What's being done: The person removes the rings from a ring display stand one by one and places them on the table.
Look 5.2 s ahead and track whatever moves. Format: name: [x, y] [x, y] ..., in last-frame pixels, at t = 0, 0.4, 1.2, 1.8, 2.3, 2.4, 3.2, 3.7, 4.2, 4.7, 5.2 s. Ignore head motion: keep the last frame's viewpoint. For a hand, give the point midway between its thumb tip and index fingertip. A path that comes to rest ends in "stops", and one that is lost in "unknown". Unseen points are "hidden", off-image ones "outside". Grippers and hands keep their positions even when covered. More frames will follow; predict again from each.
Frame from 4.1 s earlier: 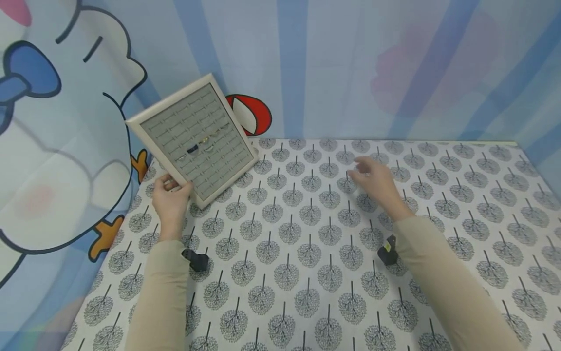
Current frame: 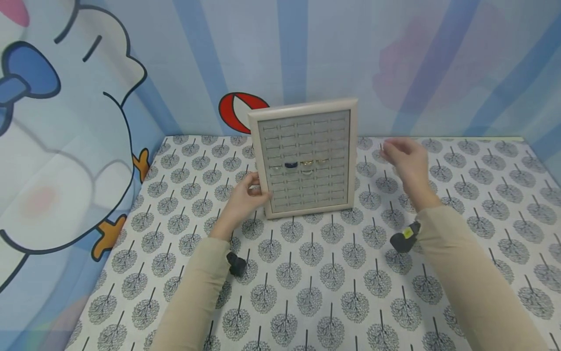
thin rose gold ring: [382, 145] [391, 159] [401, 175] [403, 182] stops
right hand: [376, 144] [383, 159] [393, 176] [396, 176] [376, 149] [370, 144] [320, 162] [318, 163] [319, 164] [320, 164] [323, 162]

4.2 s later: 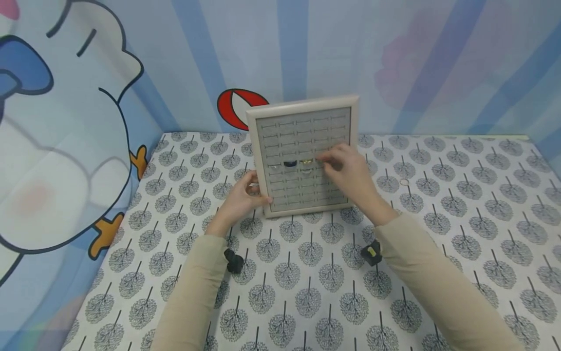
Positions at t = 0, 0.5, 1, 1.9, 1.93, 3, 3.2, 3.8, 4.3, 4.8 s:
small gold ring with ornament: [319, 160] [320, 160] [323, 159] [373, 139] [379, 138] [416, 177] [415, 179] stops
right hand: [318, 163] [320, 163] [323, 161] [368, 138] [371, 138] [407, 174] [408, 178] [409, 180] [412, 176] [391, 150]

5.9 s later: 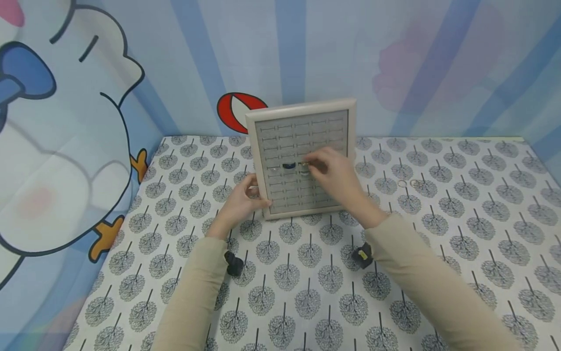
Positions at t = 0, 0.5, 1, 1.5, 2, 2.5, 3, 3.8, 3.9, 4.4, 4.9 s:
gold band ring: [304, 163] [303, 163] [304, 165] [325, 152] [371, 135] [422, 148] [441, 176] [441, 185] stops
right hand: [304, 164] [302, 165] [305, 166] [322, 155] [365, 137] [411, 151] [428, 175] [433, 186] [434, 186] [428, 169] [396, 139]

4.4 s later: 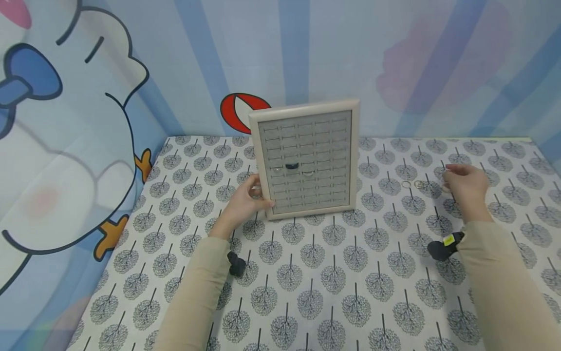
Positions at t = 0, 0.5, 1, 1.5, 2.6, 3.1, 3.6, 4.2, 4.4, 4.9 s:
thin silver ring: [309, 173] [309, 173] [309, 173] [309, 173] [307, 172] [309, 174] [311, 173] [358, 144] [384, 143] [434, 169]
right hand: [432, 170] [400, 140] [349, 143] [314, 170] [306, 175] [309, 175] [311, 174] [352, 146] [378, 143] [423, 167]

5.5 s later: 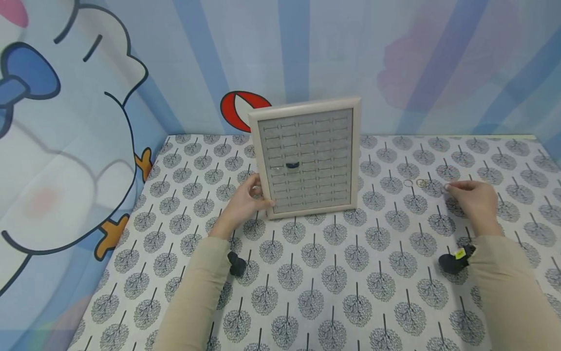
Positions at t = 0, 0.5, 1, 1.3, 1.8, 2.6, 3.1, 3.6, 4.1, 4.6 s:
right hand: [436, 186] [437, 192] [437, 191] [437, 180] [408, 148] [316, 159] [292, 168] [291, 168] [293, 170] [295, 170]

